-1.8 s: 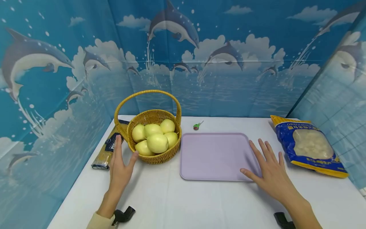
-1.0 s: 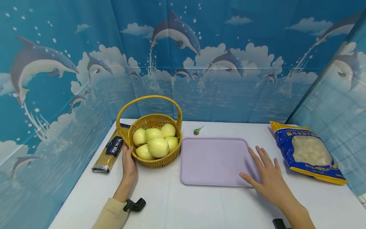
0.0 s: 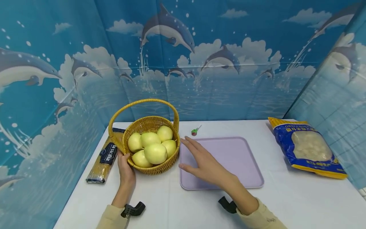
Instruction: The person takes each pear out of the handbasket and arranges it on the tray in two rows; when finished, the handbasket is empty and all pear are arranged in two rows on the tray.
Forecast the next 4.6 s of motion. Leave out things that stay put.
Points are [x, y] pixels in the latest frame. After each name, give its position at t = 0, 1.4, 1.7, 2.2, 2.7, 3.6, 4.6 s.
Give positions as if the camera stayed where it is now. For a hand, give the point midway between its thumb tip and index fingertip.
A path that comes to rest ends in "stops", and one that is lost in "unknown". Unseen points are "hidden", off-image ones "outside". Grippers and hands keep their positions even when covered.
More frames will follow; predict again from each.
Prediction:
yellow-green pear: [156, 153] [175, 140] [189, 133] [189, 140] [186, 144] stops
right hand: [186, 152] [175, 137] [189, 129] [191, 135] [190, 141] [192, 134] [172, 140]

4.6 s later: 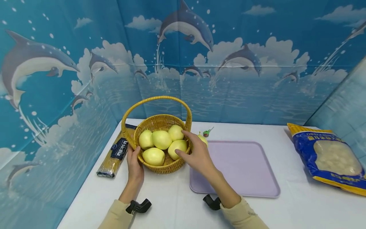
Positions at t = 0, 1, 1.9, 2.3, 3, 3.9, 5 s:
yellow-green pear: [162, 139] [161, 139] [165, 139] [184, 142] [217, 135] [227, 145] [228, 144]
right hand: [184, 140] [165, 137] [168, 137] [188, 141] [222, 134] [233, 143] [233, 140]

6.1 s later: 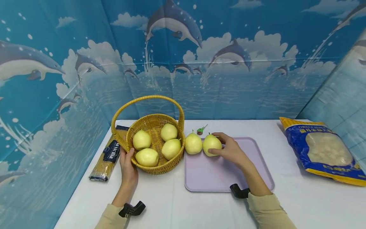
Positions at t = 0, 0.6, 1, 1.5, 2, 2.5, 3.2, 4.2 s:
yellow-green pear: [212, 146] [220, 142] stops
right hand: [216, 141] [225, 138] [225, 136] [223, 131] [204, 139] [176, 145] [151, 154] [150, 150]

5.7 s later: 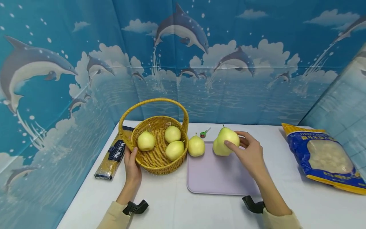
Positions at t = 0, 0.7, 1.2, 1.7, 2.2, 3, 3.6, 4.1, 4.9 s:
yellow-green pear: [228, 139] [251, 145] stops
right hand: [236, 136] [258, 142] [259, 143] [257, 141] [256, 135] [226, 141] [183, 140] [155, 137] [150, 137]

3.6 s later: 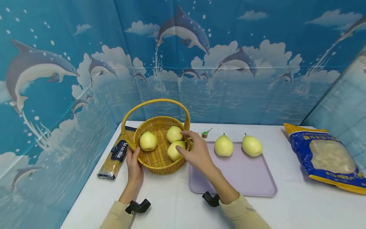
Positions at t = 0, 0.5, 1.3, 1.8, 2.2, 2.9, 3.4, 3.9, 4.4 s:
yellow-green pear: [148, 141] [148, 141] [147, 140] [146, 142] [151, 139] [177, 153] [194, 167] [196, 175] [197, 177]
right hand: [185, 140] [157, 137] [152, 138] [150, 140] [155, 137] [179, 152] [198, 164] [199, 172] [202, 168]

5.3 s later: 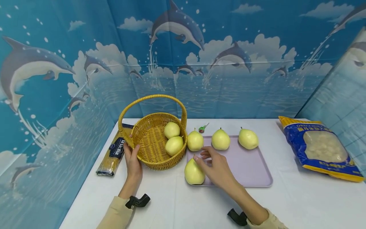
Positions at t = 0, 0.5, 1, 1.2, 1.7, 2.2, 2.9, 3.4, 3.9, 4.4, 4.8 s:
yellow-green pear: [174, 146] [174, 146] [173, 145] [170, 145] [169, 145] [159, 149] [158, 148] [170, 149] [202, 157] [230, 165] [230, 168]
right hand: [203, 153] [190, 144] [178, 140] [175, 140] [172, 147] [163, 148] [160, 147] [172, 146] [205, 154] [231, 163] [230, 167]

